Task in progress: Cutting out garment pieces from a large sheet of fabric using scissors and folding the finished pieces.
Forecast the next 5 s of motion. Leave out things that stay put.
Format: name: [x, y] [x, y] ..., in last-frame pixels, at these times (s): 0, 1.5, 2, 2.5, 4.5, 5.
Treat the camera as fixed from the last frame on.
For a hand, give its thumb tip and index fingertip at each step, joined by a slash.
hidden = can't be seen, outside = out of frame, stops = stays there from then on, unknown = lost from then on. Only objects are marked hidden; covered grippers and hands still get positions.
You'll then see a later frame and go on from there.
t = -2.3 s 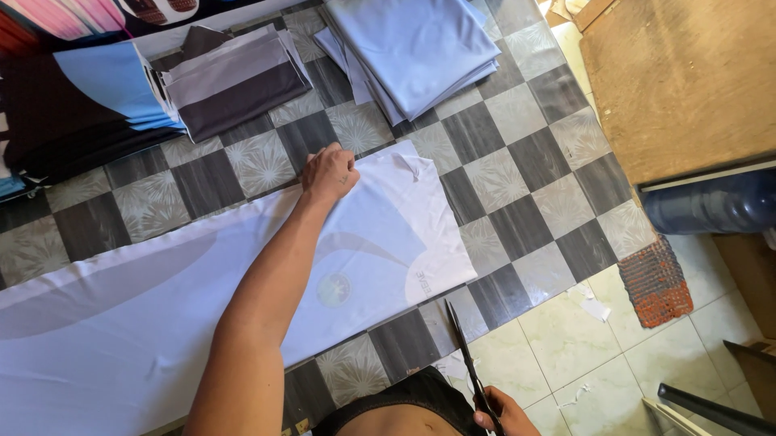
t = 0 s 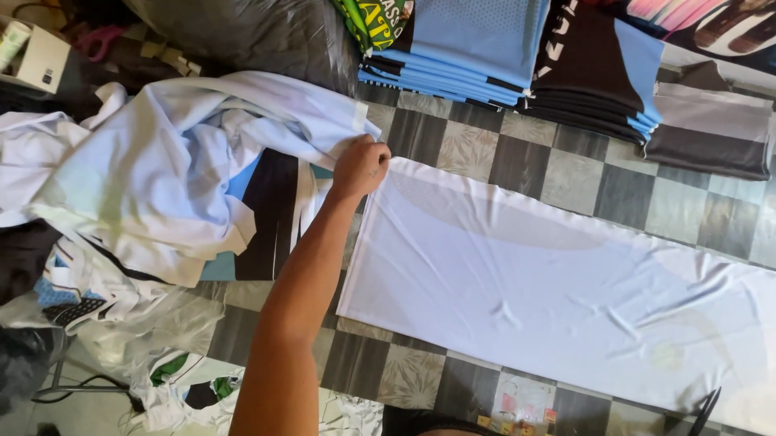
long folded white and pale blue printed fabric: [552, 291] [546, 285] [541, 276] [540, 277] [509, 272] [509, 272]
left hand: [385, 160]/[387, 156] [379, 166]/[377, 153] [375, 200]/[371, 198] [372, 196]/[370, 195] [389, 301]/[381, 296] [387, 307]/[374, 319]

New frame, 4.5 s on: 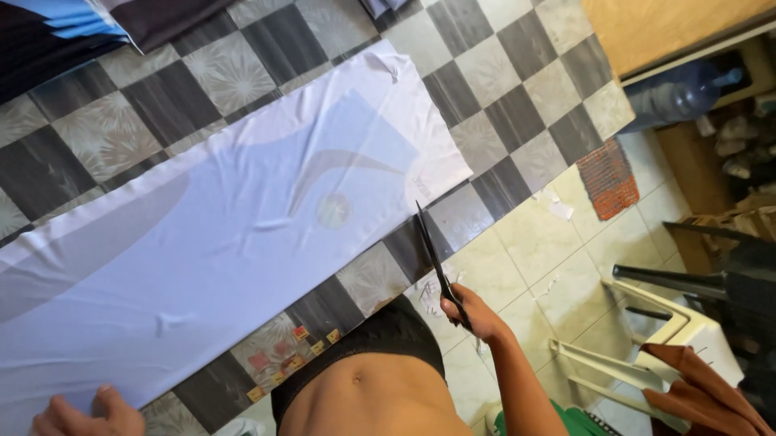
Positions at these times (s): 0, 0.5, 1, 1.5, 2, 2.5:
black scissors: [441, 272] [434, 259] stops
long folded white and pale blue printed fabric: [182, 260] [182, 260] [182, 260] [182, 260] [317, 152] [325, 146]
left hand: [102, 390]/[66, 405] [99, 400]/[82, 429] [96, 399]/[79, 430] [138, 357]/[89, 371] [397, 223]/[395, 205] [400, 213]/[398, 208]
right hand: [439, 301]/[448, 306] [431, 287]/[447, 291] [434, 285]/[454, 290] [436, 287]/[452, 291] [442, 290]/[442, 297] [439, 286]/[427, 285]

